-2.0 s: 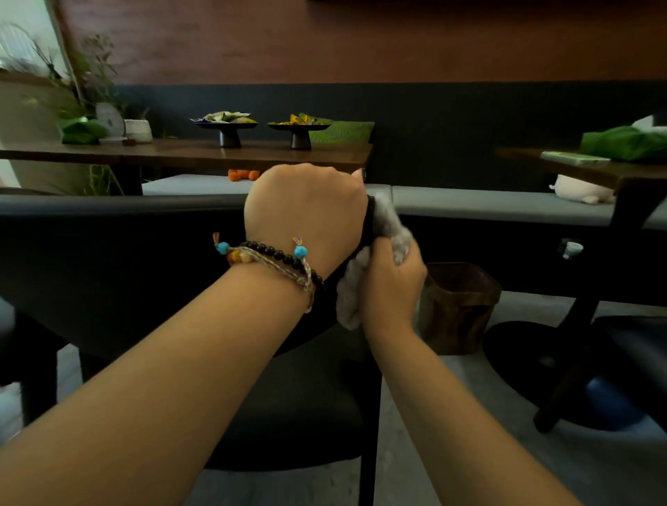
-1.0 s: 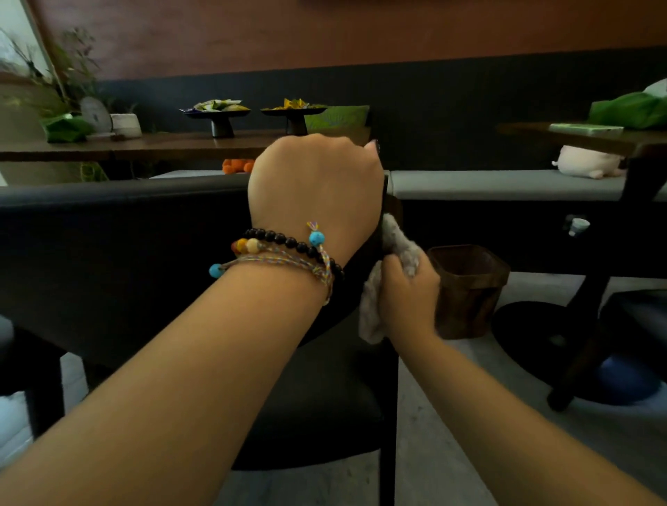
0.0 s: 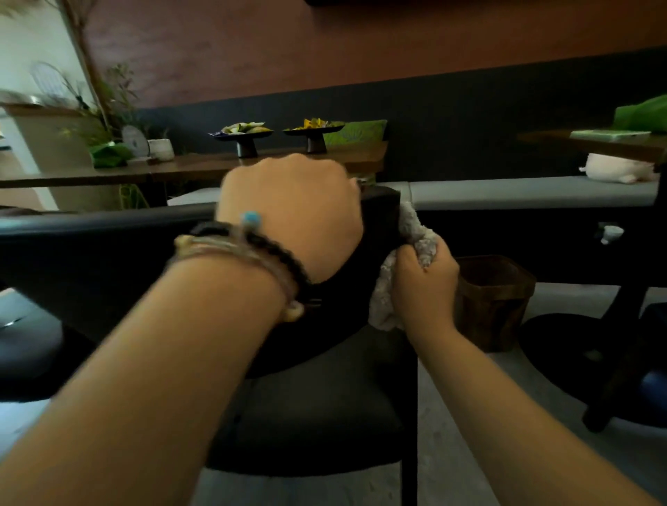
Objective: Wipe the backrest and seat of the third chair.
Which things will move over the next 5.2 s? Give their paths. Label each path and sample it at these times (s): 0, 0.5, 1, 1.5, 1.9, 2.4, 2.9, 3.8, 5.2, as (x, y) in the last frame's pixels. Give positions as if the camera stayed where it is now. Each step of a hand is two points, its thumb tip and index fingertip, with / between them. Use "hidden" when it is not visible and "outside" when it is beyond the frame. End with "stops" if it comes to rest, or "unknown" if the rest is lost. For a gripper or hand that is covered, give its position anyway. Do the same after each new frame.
grey cleaning cloth: (401, 261) (378, 210) (346, 208) (267, 211) (145, 219) (165, 230) (194, 221) (227, 209) (8, 211)
left hand: (359, 170)/(320, 197) (268, 159)/(231, 227) (164, 174)/(154, 242) (70, 175)/(76, 240) outside/(33, 231) (40, 188)/(1, 243) (26, 170)/(81, 187) (127, 140)/(166, 148) outside/(16, 216)
right hand: (404, 244)/(403, 229) (378, 169)/(369, 182) (332, 162)/(346, 192) (254, 157)/(261, 197) (143, 154)/(134, 198) (151, 168)/(113, 142) (122, 146)/(187, 177) (238, 174)/(236, 164) (48, 159)/(42, 176)

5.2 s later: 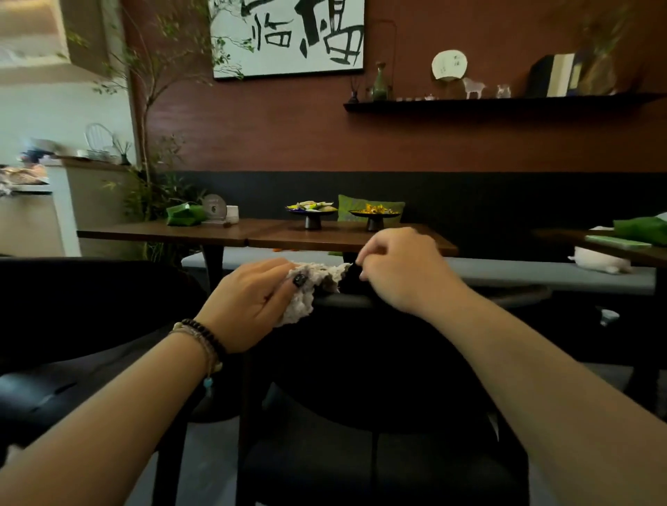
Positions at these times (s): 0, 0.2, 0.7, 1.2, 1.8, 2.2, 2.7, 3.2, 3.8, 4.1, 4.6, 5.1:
grey cleaning cloth: (308, 286) (275, 275) (233, 304) (239, 318) (225, 306) (224, 296) (241, 347) (242, 331) (257, 321) (267, 355) (269, 343) (275, 359)
left hand: (295, 275)/(294, 287) (261, 262)/(272, 271) (228, 295)/(241, 300) (238, 317)/(243, 312) (232, 321)/(232, 316) (222, 315)/(227, 310) (245, 339)/(227, 340) (252, 332)/(236, 328) (280, 337)/(263, 323) (285, 375)/(263, 352) (322, 375)/(250, 301) (295, 381)/(267, 331)
right hand: (369, 258)/(354, 267) (306, 280)/(317, 293) (288, 288)/(309, 296) (289, 284)/(314, 284) (290, 285)/(316, 282) (292, 287)/(314, 279) (301, 288)/(324, 291) (318, 282)/(363, 313) (322, 284)/(372, 315) (325, 284)/(372, 315) (294, 333)/(290, 316) (290, 394)/(269, 293)

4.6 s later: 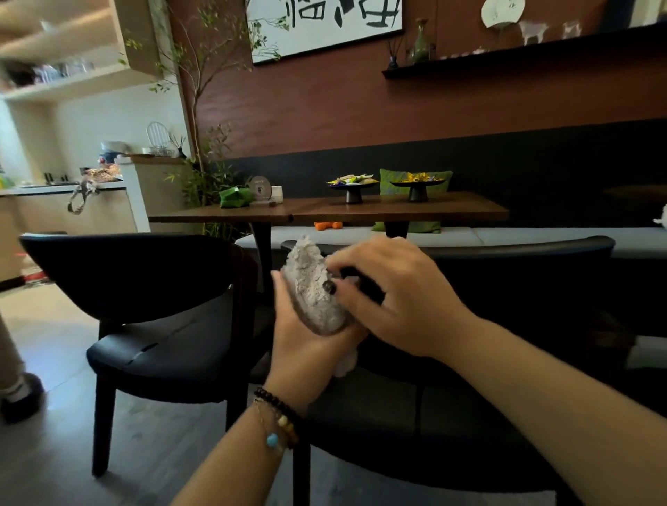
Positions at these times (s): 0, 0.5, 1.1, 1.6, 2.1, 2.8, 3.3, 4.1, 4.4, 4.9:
grey cleaning cloth: (315, 292) (321, 306) (395, 399) (388, 315) (406, 321) (423, 364) (428, 335) (461, 351) (490, 322) (629, 250)
left hand: (364, 323)/(297, 258) (339, 327)/(313, 285) (374, 345)/(377, 322) (343, 231)/(362, 250) (336, 232)/(360, 246) (329, 235)/(353, 244) (325, 238)/(348, 246) (447, 225)/(441, 265) (448, 224)/(441, 265) (451, 222)/(447, 261)
right hand: (335, 279)/(332, 266) (335, 335)/(312, 244) (397, 356)/(404, 279) (396, 296)/(381, 276) (378, 328)/(369, 316) (398, 382)/(390, 373) (409, 344)/(396, 343) (442, 355)/(443, 343) (461, 319)/(481, 298) (619, 248)/(635, 230)

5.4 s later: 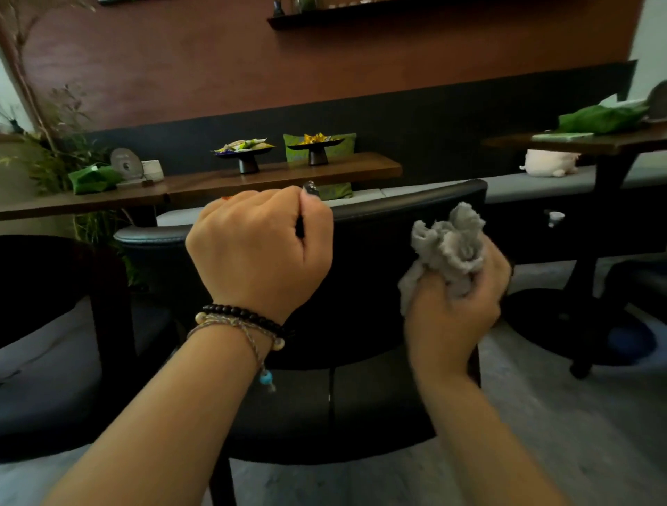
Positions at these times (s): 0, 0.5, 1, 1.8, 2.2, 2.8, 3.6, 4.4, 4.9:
grey cleaning cloth: (446, 252) (479, 272) (470, 218) (364, 323) (376, 396) (276, 423) (335, 421) (305, 411) (271, 407)
left hand: (303, 177)/(305, 234) (305, 179)/(306, 235) (302, 179)/(302, 233) (260, 339)/(234, 276) (236, 421)/(204, 379) (195, 418)/(200, 420) (232, 424)/(236, 435) (249, 429)/(248, 439) (253, 430)/(253, 439)
right hand: (431, 257)/(459, 231) (469, 279)/(472, 275) (465, 234)/(490, 208) (350, 344)/(343, 318) (370, 429)/(366, 382) (275, 439)/(265, 418) (356, 443)/(332, 421) (317, 414)/(299, 396) (273, 418)/(254, 397)

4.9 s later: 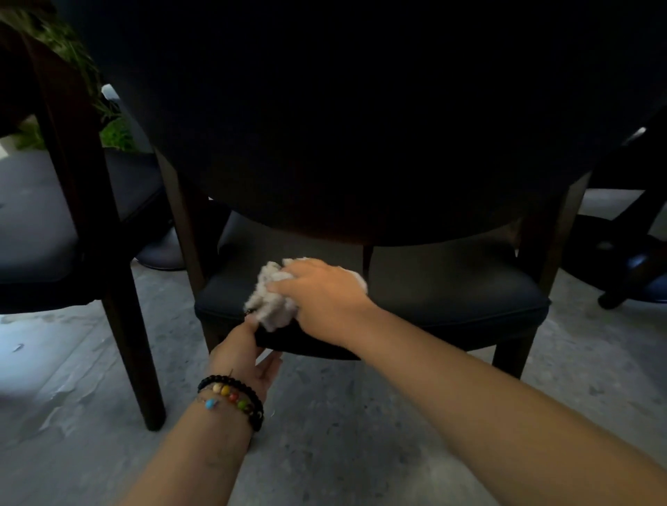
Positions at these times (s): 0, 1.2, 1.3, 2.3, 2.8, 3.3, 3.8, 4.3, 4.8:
grey cleaning cloth: (287, 292) (349, 290) (373, 298) (317, 295) (291, 314) (297, 314) (507, 321) (502, 334) (416, 344)
left hand: (263, 315)/(263, 324) (294, 301)/(308, 313) (295, 302)/(287, 320) (204, 311)/(219, 312) (142, 317)/(154, 325) (187, 314)/(200, 316) (316, 308)/(308, 320) (320, 307)/(314, 318) (328, 312)/(322, 322)
right hand: (289, 305)/(266, 279) (353, 305)/(335, 287) (391, 311)/(368, 295) (298, 316)/(285, 280) (285, 371)/(275, 354) (283, 368)/(269, 345) (498, 330)/(476, 310) (512, 339)/(520, 313) (386, 355)/(414, 339)

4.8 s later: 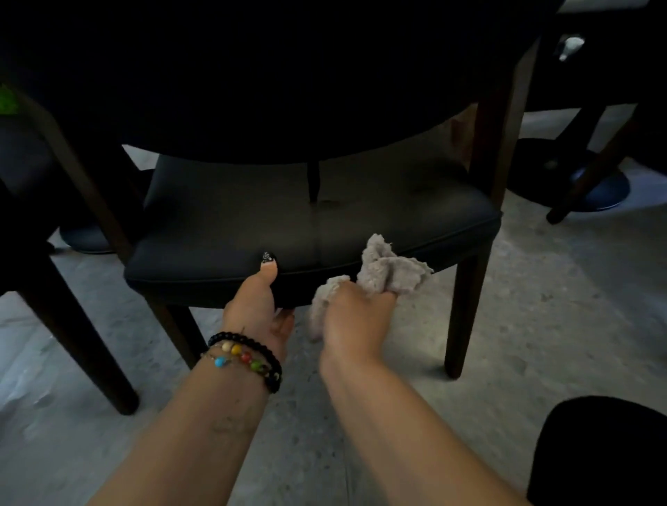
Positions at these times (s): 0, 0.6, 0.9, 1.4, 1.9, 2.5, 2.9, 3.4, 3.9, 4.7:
grey cleaning cloth: (373, 278) (295, 255) (370, 186) (127, 227) (258, 218) (350, 200) (303, 217) (414, 194) (290, 229) (299, 223)
left hand: (277, 262)/(275, 273) (274, 271)/(279, 277) (274, 264)/(270, 280) (193, 285)/(197, 283) (191, 280)/(195, 286) (238, 266)/(185, 293) (236, 266)/(201, 283) (237, 264)/(193, 287) (237, 264)/(207, 282) (238, 261)/(212, 281)
right hand: (344, 293)/(371, 274) (323, 261)/(299, 249) (366, 196)/(364, 168) (128, 244)/(104, 217) (267, 229)/(251, 213) (369, 211)/(347, 200) (302, 231)/(285, 217) (395, 196)/(397, 175) (265, 228)/(276, 219) (266, 266)/(261, 232)

